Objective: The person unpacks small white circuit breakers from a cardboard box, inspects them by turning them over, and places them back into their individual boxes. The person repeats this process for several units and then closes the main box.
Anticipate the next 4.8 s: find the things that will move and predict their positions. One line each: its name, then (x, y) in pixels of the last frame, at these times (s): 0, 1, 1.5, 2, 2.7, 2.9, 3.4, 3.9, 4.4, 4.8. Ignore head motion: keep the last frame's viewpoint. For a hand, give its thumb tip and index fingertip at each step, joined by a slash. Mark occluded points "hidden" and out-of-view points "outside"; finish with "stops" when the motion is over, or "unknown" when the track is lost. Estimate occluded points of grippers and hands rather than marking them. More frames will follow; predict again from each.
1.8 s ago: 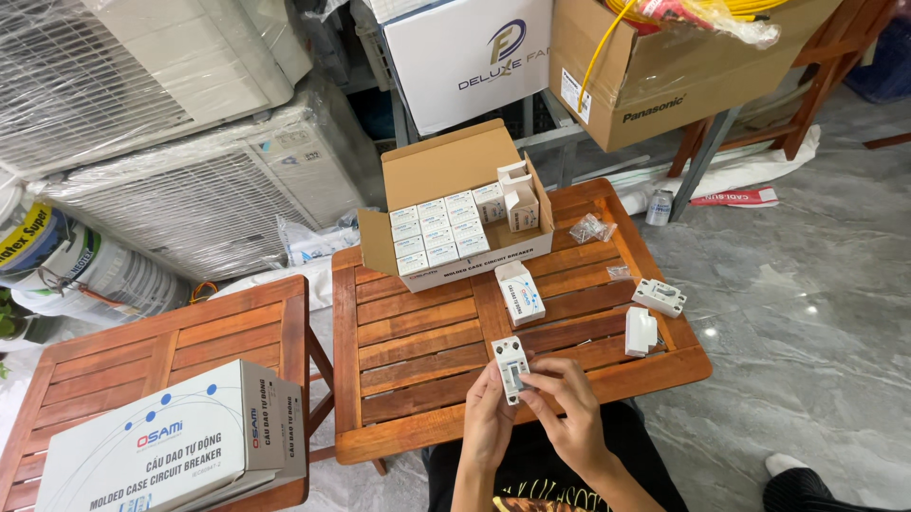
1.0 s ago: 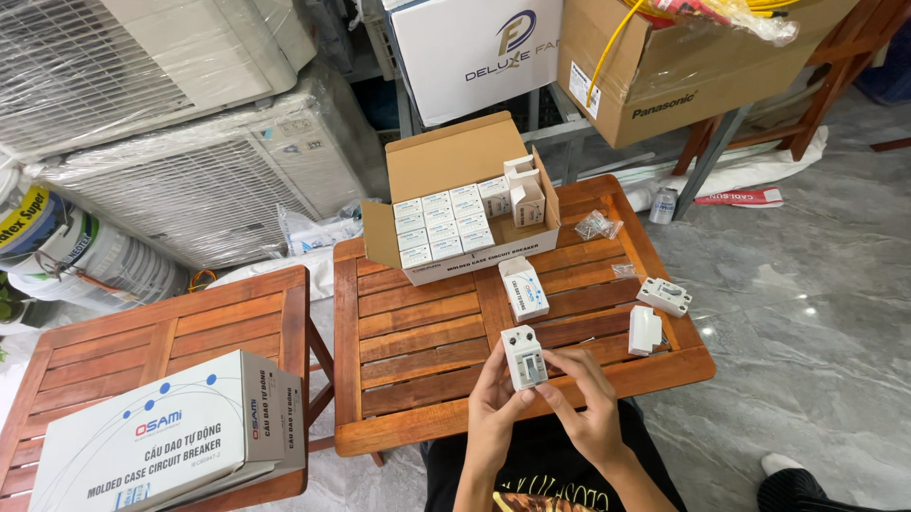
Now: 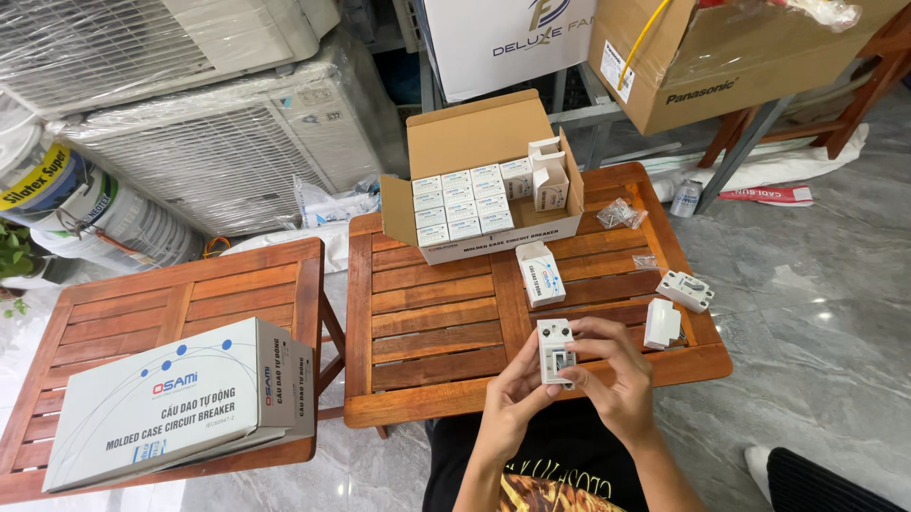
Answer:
white circuit breaker: (557, 353) (546, 347) (552, 349) (552, 347) (535, 346) (536, 346) (545, 348) (551, 353) (563, 361) (561, 359)
left hand: (559, 387)/(541, 329) (544, 383)/(530, 329) (549, 385)/(536, 332) (549, 386)/(533, 330) (549, 383)/(516, 327) (550, 383)/(517, 330) (556, 385)/(530, 336) (555, 387)/(526, 339) (569, 391)/(546, 345) (570, 391)/(543, 340)
right hand: (562, 367)/(567, 347) (551, 377)/(546, 340) (555, 380)/(554, 346) (559, 379)/(559, 367) (562, 373)/(559, 340) (562, 370)/(556, 339) (570, 367)/(566, 335) (578, 361)/(565, 326) (584, 366)/(553, 340) (582, 361)/(556, 337)

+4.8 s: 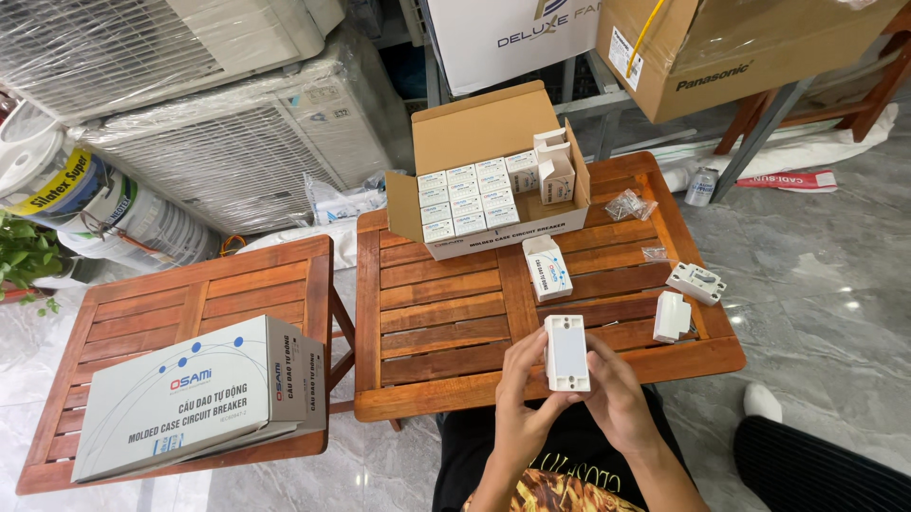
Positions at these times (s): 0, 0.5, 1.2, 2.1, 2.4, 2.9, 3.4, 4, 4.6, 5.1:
white circuit breaker: (568, 354) (552, 349) (566, 349) (560, 359) (553, 358) (543, 354) (615, 341) (558, 291) (561, 306) (556, 321)
small white breaker box: (548, 269) (548, 269) (548, 269) (548, 269) (548, 269) (548, 269) (547, 274) (557, 322) stops
left hand: (576, 387)/(549, 335) (567, 382)/(519, 327) (576, 387)/(541, 328) (568, 389)/(532, 329) (535, 364)/(532, 333) (547, 362)/(513, 320) (552, 271)/(532, 247) (562, 328)/(554, 298) (556, 334)/(547, 299) (557, 337)/(551, 301)
right hand: (589, 356)/(563, 332) (581, 353)/(555, 335) (587, 366)/(562, 336) (583, 354)/(568, 353) (576, 353)/(544, 360) (585, 348)/(565, 338) (627, 349)/(630, 314) (570, 304)/(578, 277) (568, 327)/(563, 292) (564, 336)/(558, 310)

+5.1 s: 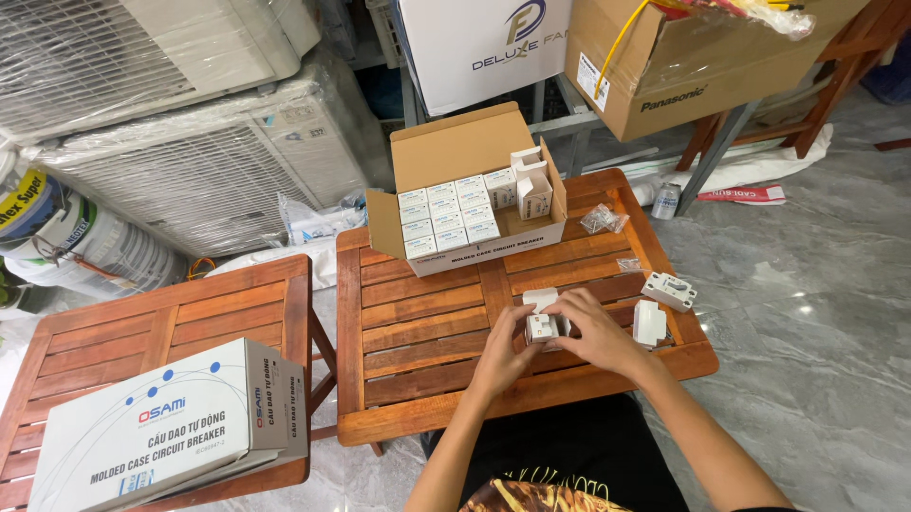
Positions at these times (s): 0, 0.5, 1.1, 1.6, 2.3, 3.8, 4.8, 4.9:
small clear bag of screws: (628, 265) (628, 265) (616, 263) (565, 327) hidden hidden hidden hidden
left hand: (544, 344)/(537, 309) (547, 342)/(536, 320) (546, 335)/(533, 301) (563, 322)/(570, 321) (537, 327)/(531, 303) (539, 340)/(531, 317) (544, 347)/(544, 342) (547, 347)/(544, 344)
right hand: (550, 343)/(543, 318) (553, 343)/(548, 330) (621, 252)/(614, 253) (571, 334)/(564, 330) (561, 313)/(559, 301) (559, 330)/(560, 313) (564, 340)/(559, 335) (564, 344)/(561, 337)

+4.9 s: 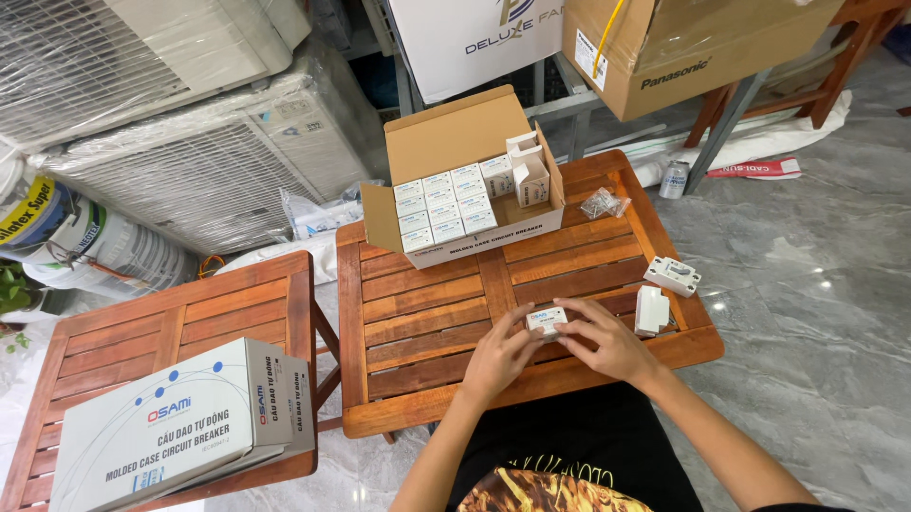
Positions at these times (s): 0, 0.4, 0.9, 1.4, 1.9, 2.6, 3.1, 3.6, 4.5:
small white breaker box: (547, 323) (544, 316) (504, 183) (502, 179) (502, 180) (497, 187) stops
white circuit breaker: (672, 276) (672, 276) (672, 276) (672, 276) (672, 276) (676, 269) (492, 344) (504, 358) (507, 353)
left hand: (541, 341)/(539, 338) (541, 335)/(543, 303) (504, 194)/(491, 165) (492, 186)/(496, 160) (499, 190)/(496, 171) (551, 336)/(550, 321) (477, 353)/(504, 330) (480, 356)/(511, 344) (482, 353)/(511, 342)
right hand: (558, 337)/(554, 331) (555, 325)/(551, 314) (528, 235)/(514, 215) (541, 236)/(524, 220) (532, 242)/(517, 218) (675, 284)/(692, 260) (507, 378)/(507, 345) (513, 383)/(506, 353) (513, 383)/(502, 345)

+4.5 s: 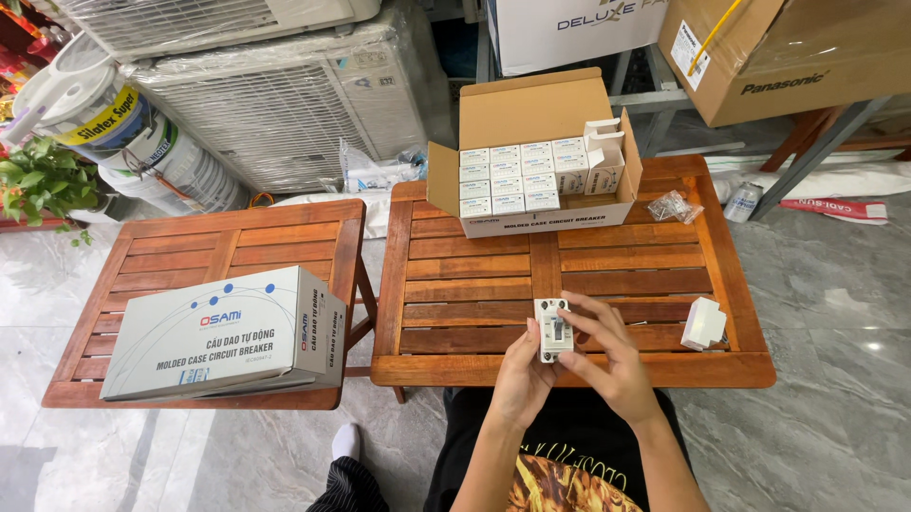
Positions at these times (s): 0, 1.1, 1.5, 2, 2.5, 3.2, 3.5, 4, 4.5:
white circuit breaker: (554, 329) (551, 323) (558, 331) (558, 322) (559, 326) (569, 329) (569, 331) (574, 333) (564, 325)
left hand: (531, 322)/(561, 318) (531, 321)/(554, 304) (541, 326)/(564, 318) (560, 346)/(557, 303) (572, 359)/(535, 293) (578, 356)/(553, 299) (571, 355)/(554, 303) (578, 356)/(552, 299) (585, 362)/(539, 290)
right hand: (562, 354)/(557, 315) (557, 355)/(570, 316) (557, 356)/(572, 312) (587, 339)/(580, 307) (582, 344)/(578, 311) (595, 334)/(579, 309) (592, 336)/(571, 311) (592, 341)/(570, 309) (591, 328)/(569, 310)

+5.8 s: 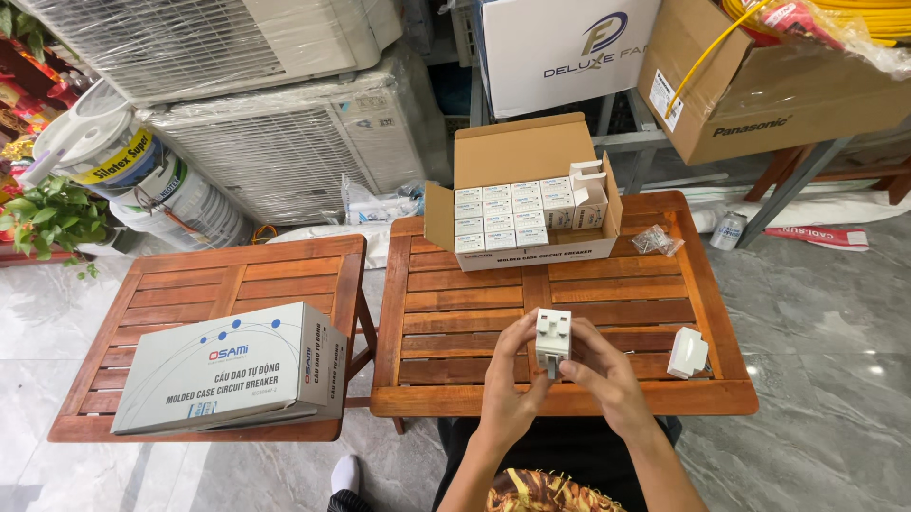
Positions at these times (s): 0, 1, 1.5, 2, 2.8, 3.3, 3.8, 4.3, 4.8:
white circuit breaker: (552, 340) (567, 348) (579, 337) (658, 350) (602, 300) (586, 323) (620, 337) (580, 339) (551, 351)
small white breaker box: (589, 205) (589, 205) (589, 205) (601, 201) (575, 328) (571, 361) (596, 377) (551, 360) (544, 369)
left hand: (548, 370)/(533, 319) (562, 376)/(549, 316) (578, 352)/(567, 306) (599, 217)/(604, 202) (554, 336)/(578, 315) (568, 351)/(558, 328) (584, 392)/(594, 357) (561, 379)/(545, 336) (560, 382)/(535, 347)
right hand: (563, 364)/(550, 326) (579, 342)/(567, 316) (604, 327)/(584, 321) (675, 341)/(662, 333) (616, 314)/(617, 292) (595, 333)/(601, 307) (628, 341)/(641, 327) (583, 347)/(600, 325) (546, 370)/(557, 344)

